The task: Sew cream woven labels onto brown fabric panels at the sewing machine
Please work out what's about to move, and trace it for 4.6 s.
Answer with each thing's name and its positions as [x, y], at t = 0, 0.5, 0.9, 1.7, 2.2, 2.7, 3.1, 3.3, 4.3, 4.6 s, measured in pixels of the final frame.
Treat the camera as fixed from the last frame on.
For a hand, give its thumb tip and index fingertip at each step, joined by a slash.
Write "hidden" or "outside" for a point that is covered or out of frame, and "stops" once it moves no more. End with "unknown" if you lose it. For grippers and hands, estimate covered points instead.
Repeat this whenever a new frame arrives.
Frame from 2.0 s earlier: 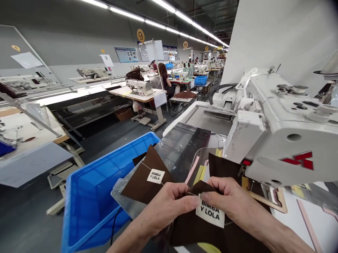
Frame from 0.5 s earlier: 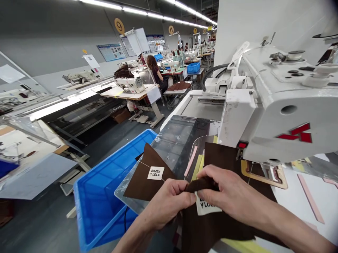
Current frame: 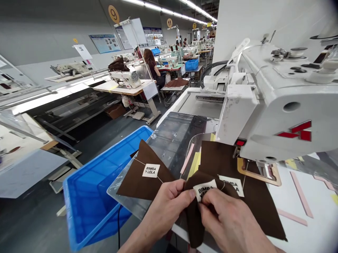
brown fabric panel with cream label: [202, 200] [202, 202] [201, 198] [200, 201] [199, 202] [200, 203] [200, 205] stops
left hand: [199, 191]/[197, 200] [199, 192]/[198, 204] [198, 198]/[198, 192] [205, 202]/[202, 208] [205, 202]/[200, 209] [204, 201]/[196, 210] [202, 205]/[197, 213] [201, 205]/[195, 213] [197, 210]/[188, 217] [201, 208]/[192, 214]
right hand: [204, 205]/[207, 214] [206, 202]/[210, 213] [205, 199]/[208, 209] [204, 197]/[208, 208] [204, 197]/[208, 209] [205, 194]/[213, 208] [208, 198]/[216, 211] [207, 197]/[215, 212] [209, 202]/[215, 214] [207, 199]/[215, 213]

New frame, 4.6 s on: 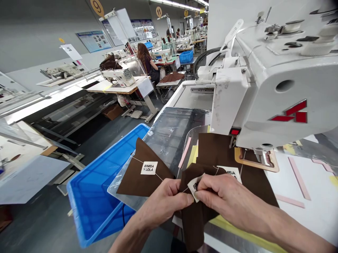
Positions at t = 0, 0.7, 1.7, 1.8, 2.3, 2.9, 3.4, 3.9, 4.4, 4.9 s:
brown fabric panel with cream label: [195, 200] [196, 200] [196, 199] [196, 198] [195, 197] [195, 204] [199, 204] [200, 205] [195, 196] [201, 190]
left hand: [197, 200]/[189, 207] [196, 201]/[194, 206] [192, 203]/[190, 207] [192, 203]/[192, 206] [191, 202]/[187, 205] [187, 199]/[195, 194] [193, 182]/[198, 191] [194, 193]/[199, 196] [177, 176]/[176, 171] [195, 188]/[194, 200]
right hand: [204, 191]/[211, 204] [203, 195]/[209, 205] [205, 195]/[211, 205] [206, 194]/[211, 204] [203, 197]/[205, 205] [196, 187]/[205, 194] [197, 177]/[216, 190] [196, 179]/[214, 194] [196, 173]/[210, 189] [205, 178]/[201, 170]

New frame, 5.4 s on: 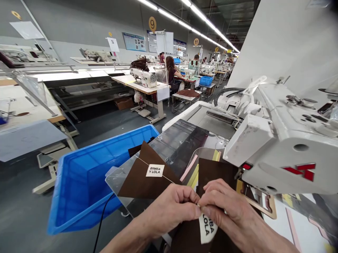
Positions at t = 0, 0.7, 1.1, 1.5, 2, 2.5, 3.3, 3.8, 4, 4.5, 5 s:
brown fabric panel with cream label: [201, 228] [203, 231] [202, 229] [202, 221] [210, 228] [212, 229] [218, 242] [215, 226] [215, 229] stops
left hand: [201, 216]/[198, 214] [201, 213]/[199, 215] [202, 213]/[198, 216] [203, 206]/[197, 210] [203, 208]/[194, 223] [194, 196]/[194, 223] [203, 234]/[197, 249] [206, 236]/[210, 240] [205, 237]/[210, 242] [207, 236]/[211, 246] [207, 235]/[210, 246]
right hand: [206, 209]/[203, 216] [209, 205]/[211, 217] [209, 206]/[208, 216] [220, 194]/[216, 189] [206, 194]/[222, 211] [205, 193]/[219, 210] [201, 205]/[215, 219] [214, 228]/[215, 243] [213, 227]/[214, 243] [210, 231]/[213, 248] [210, 232]/[213, 248]

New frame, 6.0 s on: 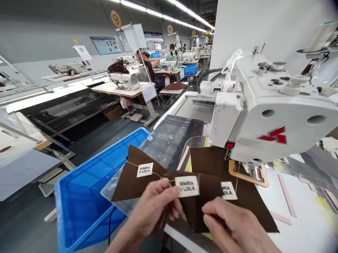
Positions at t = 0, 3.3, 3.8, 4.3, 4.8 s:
brown fabric panel with cream label: [194, 195] hidden hidden [153, 133] [153, 133]
right hand: [209, 218]/[208, 227] outside outside unknown

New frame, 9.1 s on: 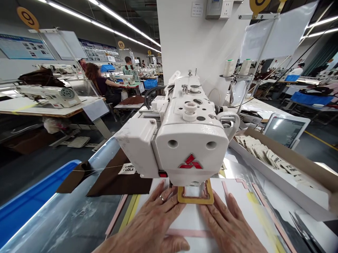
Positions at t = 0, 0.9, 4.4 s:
right hand: [205, 235]/[200, 206] outside/[192, 201] unknown

